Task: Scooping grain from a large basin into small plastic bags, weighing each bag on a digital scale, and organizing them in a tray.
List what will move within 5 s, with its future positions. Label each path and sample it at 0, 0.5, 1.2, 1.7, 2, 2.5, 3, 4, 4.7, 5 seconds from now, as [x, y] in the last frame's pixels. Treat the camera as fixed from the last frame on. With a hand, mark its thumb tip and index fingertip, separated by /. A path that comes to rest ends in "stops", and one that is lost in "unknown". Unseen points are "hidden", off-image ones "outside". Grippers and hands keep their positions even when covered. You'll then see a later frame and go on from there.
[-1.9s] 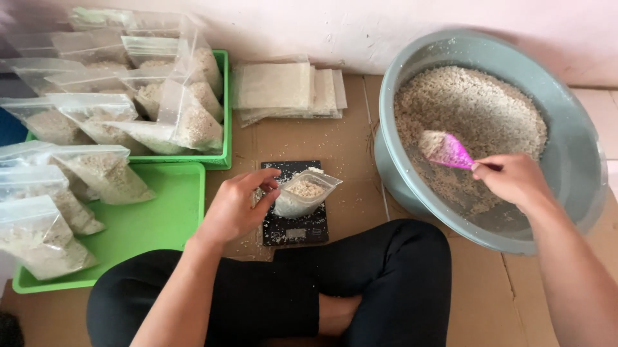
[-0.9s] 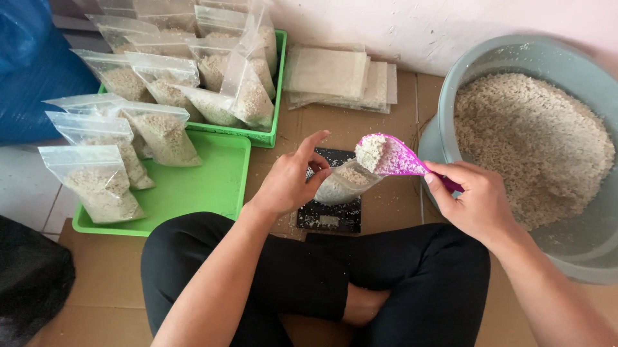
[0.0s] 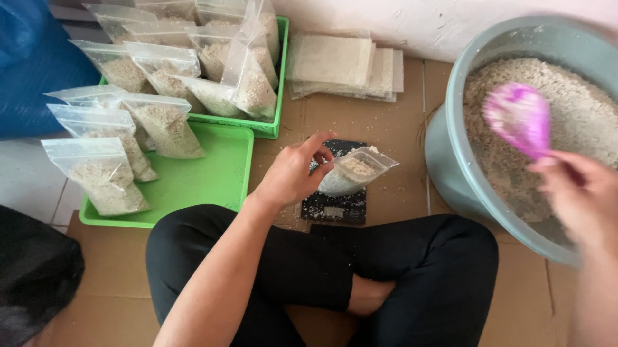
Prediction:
pink plastic scoop: [523, 123] [497, 180] stops
grain-filled zip bag: [353, 172] [355, 171] [355, 167] [356, 167] [354, 168] [347, 171] [356, 165] [357, 154] stops
left hand: [330, 167]/[336, 138] [332, 166]/[340, 147] [325, 162]/[337, 137] [325, 164]/[340, 144] [324, 157]/[337, 137] [318, 167]/[331, 138] [352, 183]/[352, 124] [355, 174]/[354, 114] stops
right hand: [544, 159]/[541, 151] [419, 179]/[422, 156] [387, 168]/[386, 167] [390, 167]/[389, 168] [391, 173]/[391, 173] [380, 168]/[380, 166] [362, 182]/[374, 155] [316, 242]/[326, 227] [324, 239]/[330, 228] [375, 188]/[394, 186]

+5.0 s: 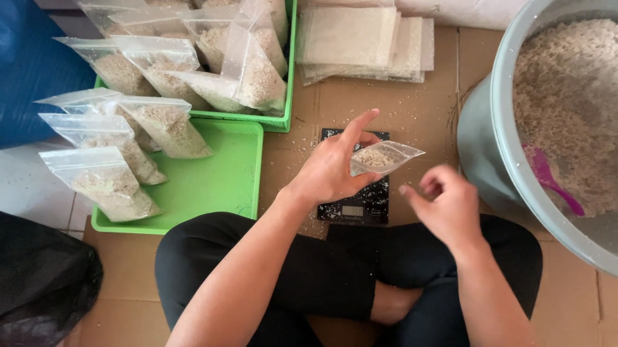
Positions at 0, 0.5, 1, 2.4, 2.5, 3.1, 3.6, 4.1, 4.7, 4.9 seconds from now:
grain-filled zip bag: [380, 159] [378, 165] [379, 172] stops
left hand: [375, 179]/[375, 112] [358, 189]/[367, 118] [380, 185]/[390, 132] [351, 167]/[356, 122] [350, 167]/[352, 127] [345, 167]/[352, 136] [355, 170]/[362, 134] [358, 169]/[362, 139] [364, 170]/[359, 150] [370, 175]/[369, 150]
right hand: [400, 190]/[423, 187] [410, 199]/[424, 145] [389, 172]/[393, 165] [391, 173]/[392, 170] [392, 174]/[392, 170] [394, 172]/[393, 167] [394, 173]/[393, 168] stops

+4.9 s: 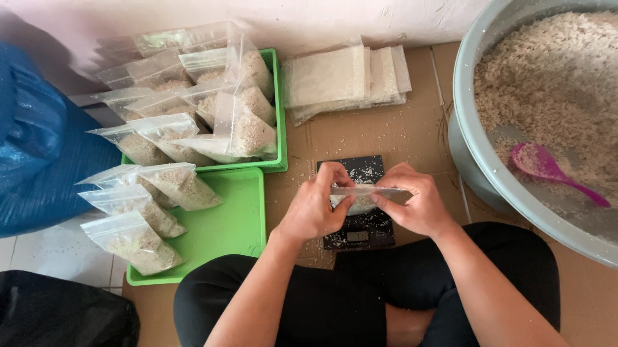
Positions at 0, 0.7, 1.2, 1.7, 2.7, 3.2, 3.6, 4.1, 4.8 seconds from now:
left hand: [353, 200]/[346, 177] [358, 203]/[356, 181] [357, 200]/[363, 184] [355, 211]/[359, 162] [352, 203]/[358, 164] [352, 202]/[354, 157] stops
right hand: [374, 197]/[372, 192] [366, 202]/[365, 196] [366, 204]/[365, 197] [366, 204]/[365, 197] [380, 200]/[379, 192] [390, 195]/[391, 194] [396, 194]/[394, 192] [388, 194]/[388, 195] [376, 201]/[376, 199]

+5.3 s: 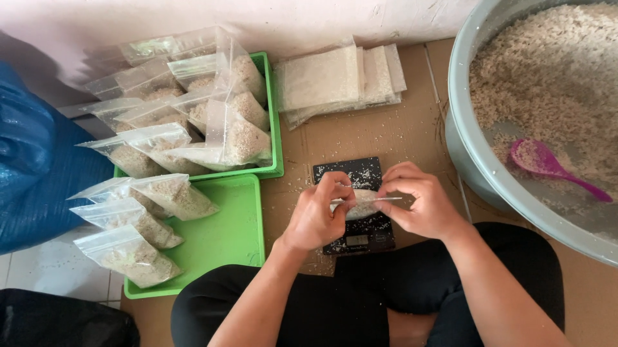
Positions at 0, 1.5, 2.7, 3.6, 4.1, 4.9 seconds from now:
grain-filled zip bag: [360, 205] [358, 203] [358, 202] [364, 205] [292, 211] [182, 221]
left hand: [352, 204]/[350, 184] [335, 203]/[341, 166] [326, 208]/[328, 176] [351, 205]/[357, 184] [261, 206]/[267, 208] [152, 208]/[154, 211]
right hand: [377, 204]/[379, 201] [390, 197]/[390, 196] [391, 201]/[391, 197] [390, 234]/[391, 200] [392, 237]/[388, 206] [388, 234]/[385, 210]

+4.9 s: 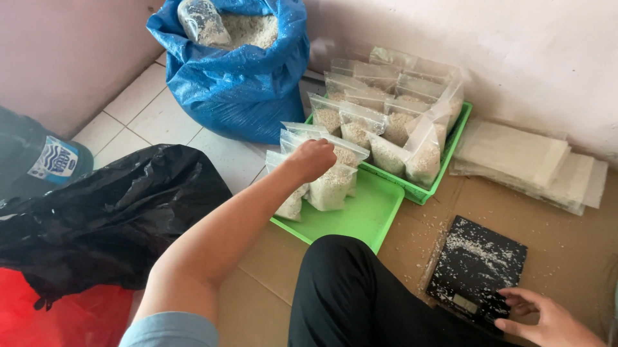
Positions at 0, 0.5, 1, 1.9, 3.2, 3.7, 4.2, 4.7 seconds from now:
empty clear zip bag: hidden hidden hidden [507, 148] [510, 257] [500, 265] [481, 256] [480, 253]
left hand: [320, 163]/[319, 166] [331, 209]/[319, 200] [323, 193]/[321, 182] [490, 160]/[455, 145] [497, 248]/[494, 245] [509, 290]/[491, 237] [506, 296]/[476, 239] [504, 278]/[494, 234]
right hand: [495, 316]/[498, 295] [495, 317]/[501, 290] [496, 311]/[502, 276] [478, 304]/[476, 278] [566, 286]/[593, 258] [526, 313]/[573, 282] [504, 327]/[525, 279] [484, 337]/[530, 268]

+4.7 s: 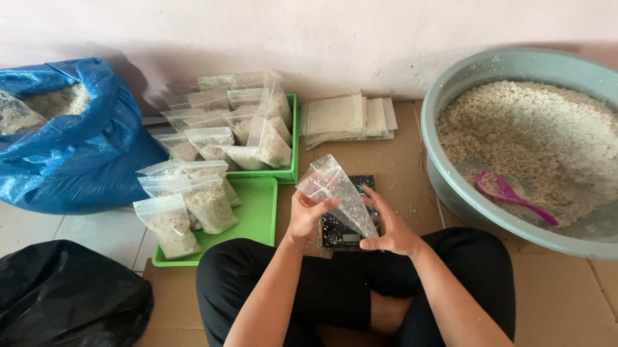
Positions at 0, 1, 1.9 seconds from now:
empty clear zip bag: [338, 195] [352, 209] [488, 139]
left hand: [343, 201]/[327, 175] [363, 235]/[345, 186] [528, 157]/[529, 88]
right hand: [355, 250]/[364, 186] [349, 262]/[367, 202] [368, 229]/[371, 229]

